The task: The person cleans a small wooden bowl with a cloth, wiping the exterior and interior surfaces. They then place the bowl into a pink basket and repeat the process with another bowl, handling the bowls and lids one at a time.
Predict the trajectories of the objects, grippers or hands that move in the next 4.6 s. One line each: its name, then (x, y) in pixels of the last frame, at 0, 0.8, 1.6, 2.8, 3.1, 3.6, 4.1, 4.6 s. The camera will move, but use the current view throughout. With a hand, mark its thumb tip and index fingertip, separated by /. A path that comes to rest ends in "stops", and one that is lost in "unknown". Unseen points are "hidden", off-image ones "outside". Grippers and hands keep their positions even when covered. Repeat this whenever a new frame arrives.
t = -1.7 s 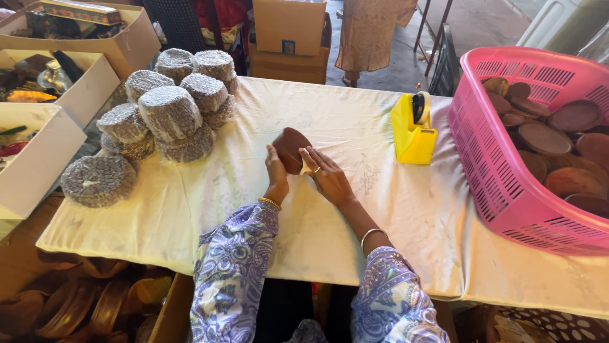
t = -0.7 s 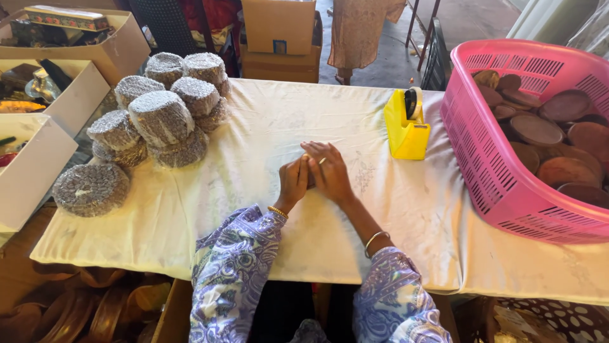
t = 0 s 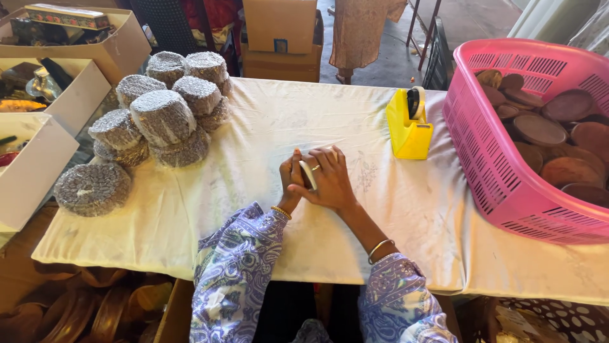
small dark wooden bowl: (305, 171) (320, 165) (312, 159) (302, 149) (298, 148) (281, 144) (294, 148) (299, 146)
small beige cloth: (308, 174) (333, 161) (340, 158) (316, 161) (312, 168) (289, 157) (303, 171) (304, 161)
left hand: (297, 150)/(306, 167) (305, 152)/(312, 159) (284, 150)/(287, 141) (287, 151)/(306, 145) (274, 147)/(305, 141) (263, 144)/(290, 138) (268, 144)/(300, 140) (285, 155)/(293, 137)
right hand: (288, 187)/(303, 155) (313, 184)/(326, 147) (317, 156)/(322, 145) (311, 162)/(313, 152) (321, 166)/(311, 159) (288, 175)/(287, 156) (301, 175)/(305, 162) (301, 160)/(303, 171)

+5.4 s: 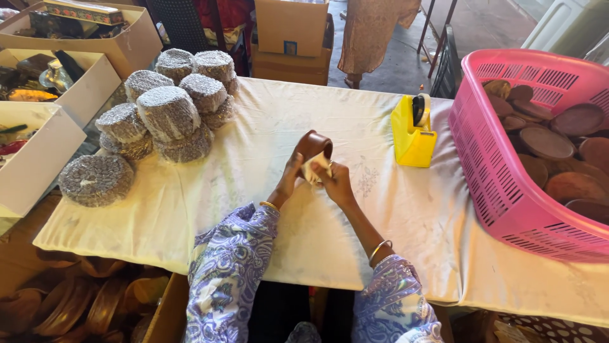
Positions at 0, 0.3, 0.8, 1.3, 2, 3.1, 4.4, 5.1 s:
small dark wooden bowl: (312, 152) (312, 155) (299, 151) (310, 159) (298, 153) (311, 155) (315, 157) (327, 167)
small beige cloth: (315, 168) (317, 159) (306, 167) (321, 164) (303, 168) (319, 173) (343, 161) (350, 168)
left hand: (299, 153)/(312, 142) (291, 147)/(311, 144) (284, 149)/(296, 138) (314, 172)/(301, 135) (292, 156)/(296, 134) (299, 145)/(310, 140) (301, 144)/(321, 140) (321, 161)/(334, 144)
right hand: (315, 165)/(314, 173) (313, 164)/(313, 163) (299, 174)/(305, 167) (323, 150)/(314, 159) (300, 160)/(303, 171) (314, 181)/(316, 169) (344, 166)/(347, 160) (342, 188)/(336, 179)

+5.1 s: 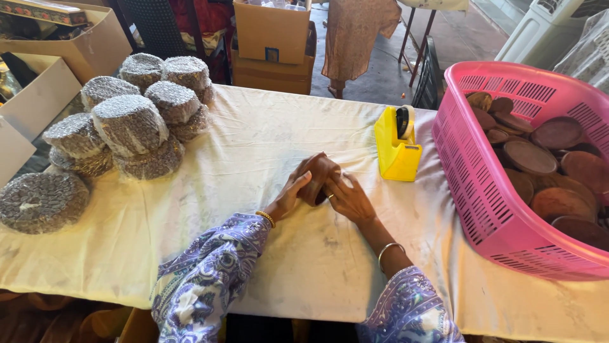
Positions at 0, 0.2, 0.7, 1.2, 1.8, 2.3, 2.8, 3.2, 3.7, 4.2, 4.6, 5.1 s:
small beige cloth: (341, 178) (334, 171) (312, 187) (314, 176) (310, 187) (316, 182) (322, 177) (318, 181) (313, 185) (323, 185) (321, 171) (317, 180)
left hand: (311, 173)/(324, 154) (309, 167)/(320, 153) (295, 162)/(311, 158) (295, 160)/(312, 157) (289, 159)/(314, 161) (296, 164)/(313, 163) (289, 158)/(310, 161) (301, 170)/(316, 167) (295, 165)/(315, 161) (302, 174)/(319, 161) (294, 163)/(312, 164) (297, 163)/(316, 164)
right hand: (332, 199)/(326, 190) (331, 192)/(327, 179) (309, 199)/(308, 187) (314, 199)/(316, 181) (313, 200)/(311, 191) (301, 213)/(304, 195) (324, 191)/(328, 181) (317, 206)/(309, 203) (316, 192)/(315, 182) (325, 183)/(318, 183) (323, 182)/(323, 175) (315, 189)/(316, 176)

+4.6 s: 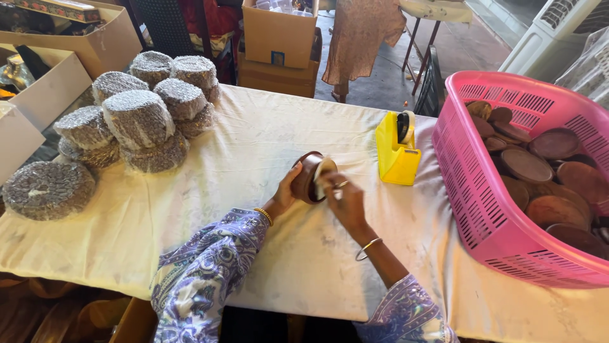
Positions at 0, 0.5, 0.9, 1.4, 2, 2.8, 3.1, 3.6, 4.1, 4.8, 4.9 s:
small dark wooden bowl: (313, 177) (315, 177) (315, 179) (314, 179) (316, 176) (320, 176) (326, 178) (321, 175) (324, 176) (322, 168) (325, 171)
small beige cloth: (325, 172) (321, 181) (325, 178) (325, 176) (324, 173) (327, 191) (339, 183) (385, 158) (439, 158) (371, 164) (329, 180)
left hand: (299, 163)/(316, 166) (302, 164)/(320, 166) (301, 165)/(321, 166) (301, 165)/(320, 163) (301, 161)/(323, 162) (308, 168)/(323, 161) (316, 172)/(326, 157) (299, 158)/(316, 156) (311, 169)/(307, 154) (311, 167)/(313, 175) (298, 162)/(315, 168)
right hand: (327, 183)/(328, 176) (319, 190)/(320, 177) (328, 196)/(318, 184) (324, 199)/(316, 185) (319, 185)/(318, 184) (308, 196)/(321, 189) (330, 181)/(332, 184) (400, 162)/(400, 161) (434, 168)/(453, 160) (375, 177)/(384, 160) (343, 193)/(343, 173)

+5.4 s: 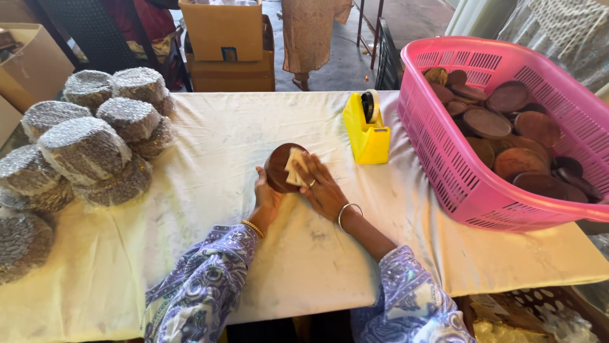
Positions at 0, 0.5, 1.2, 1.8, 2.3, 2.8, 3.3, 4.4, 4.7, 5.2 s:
small dark wooden bowl: (287, 168) (304, 180) (298, 176) (306, 169) (298, 165) (292, 170) (305, 161) (291, 162) (294, 173) (293, 174)
small beige cloth: (297, 167) (311, 167) (291, 178) (323, 164) (292, 179) (302, 180) (292, 175) (306, 179) (313, 176) (311, 185)
left hand: (256, 166)/(277, 160) (293, 177)/(296, 175) (296, 180)/(301, 170) (283, 166)/(295, 167) (273, 168)/(288, 166) (267, 165)/(285, 166) (292, 178)/(292, 166) (292, 172)/(294, 172) (308, 192)/(304, 187) (308, 199)/(303, 192)
right hand: (301, 184)/(296, 158) (313, 168)/(311, 151) (296, 181)/(292, 160) (325, 163)/(326, 156) (303, 179)/(305, 156) (319, 179)/(303, 162) (302, 182)/(303, 157) (311, 178)/(311, 164) (318, 169)/(316, 163) (312, 174)/(308, 161)

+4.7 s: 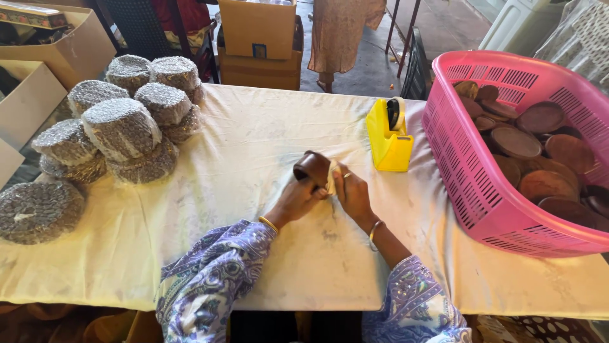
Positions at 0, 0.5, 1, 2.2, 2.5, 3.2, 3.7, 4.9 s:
small dark wooden bowl: (313, 171) (312, 173) (322, 183) (325, 177) (333, 195) (305, 189) (320, 185) (319, 192)
small beige cloth: (332, 176) (329, 185) (334, 183) (339, 176) (351, 178) (310, 190) (299, 193) (329, 179)
left hand: (326, 191)/(321, 187) (324, 198)/(321, 191) (334, 215)/(333, 203) (332, 209)/(325, 200) (334, 228)/(331, 214) (301, 170)/(319, 175) (294, 166)/(314, 165) (296, 167)/(317, 175)
right hand: (338, 169)/(336, 164) (331, 174)/(329, 161) (336, 166)/(334, 152) (343, 162)/(346, 145) (351, 158)/(332, 165) (305, 194)/(317, 159) (303, 192)/(307, 162) (326, 173)/(328, 162)

